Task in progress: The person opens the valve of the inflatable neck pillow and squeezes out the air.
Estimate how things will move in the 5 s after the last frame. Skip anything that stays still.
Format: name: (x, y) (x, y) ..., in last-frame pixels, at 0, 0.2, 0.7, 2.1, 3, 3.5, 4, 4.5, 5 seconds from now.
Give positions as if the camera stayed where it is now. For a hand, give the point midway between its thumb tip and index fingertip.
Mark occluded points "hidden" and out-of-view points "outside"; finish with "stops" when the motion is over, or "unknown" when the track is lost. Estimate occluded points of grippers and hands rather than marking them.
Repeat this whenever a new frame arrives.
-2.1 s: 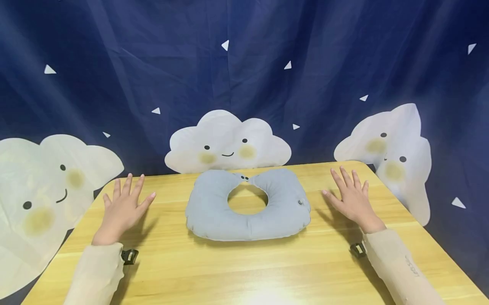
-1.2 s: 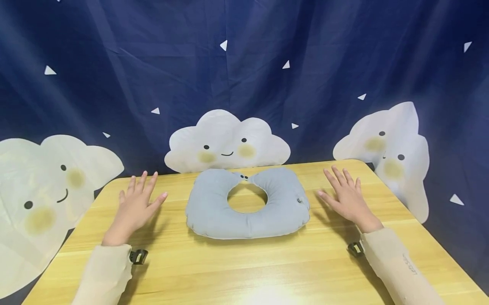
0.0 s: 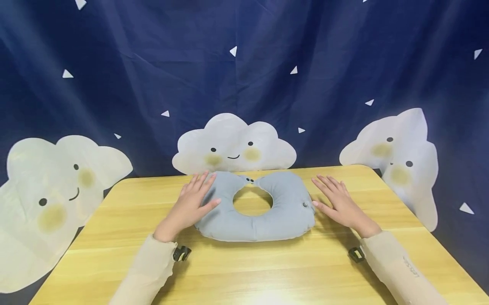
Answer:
left hand: (216, 187) (221, 189) (242, 191) (297, 203) (300, 203) stops
right hand: (313, 192) (312, 191) (305, 199) (302, 202) stops

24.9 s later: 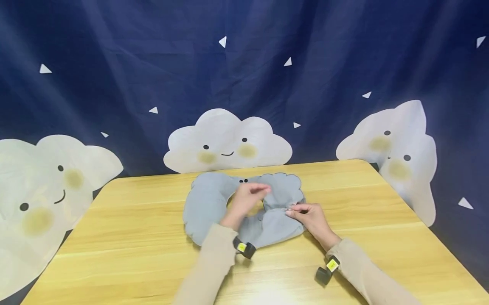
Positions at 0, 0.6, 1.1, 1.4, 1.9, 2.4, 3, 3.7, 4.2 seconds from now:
left hand: (269, 191) (198, 178) (206, 182) (210, 185) (212, 189) (215, 192) (217, 196) stops

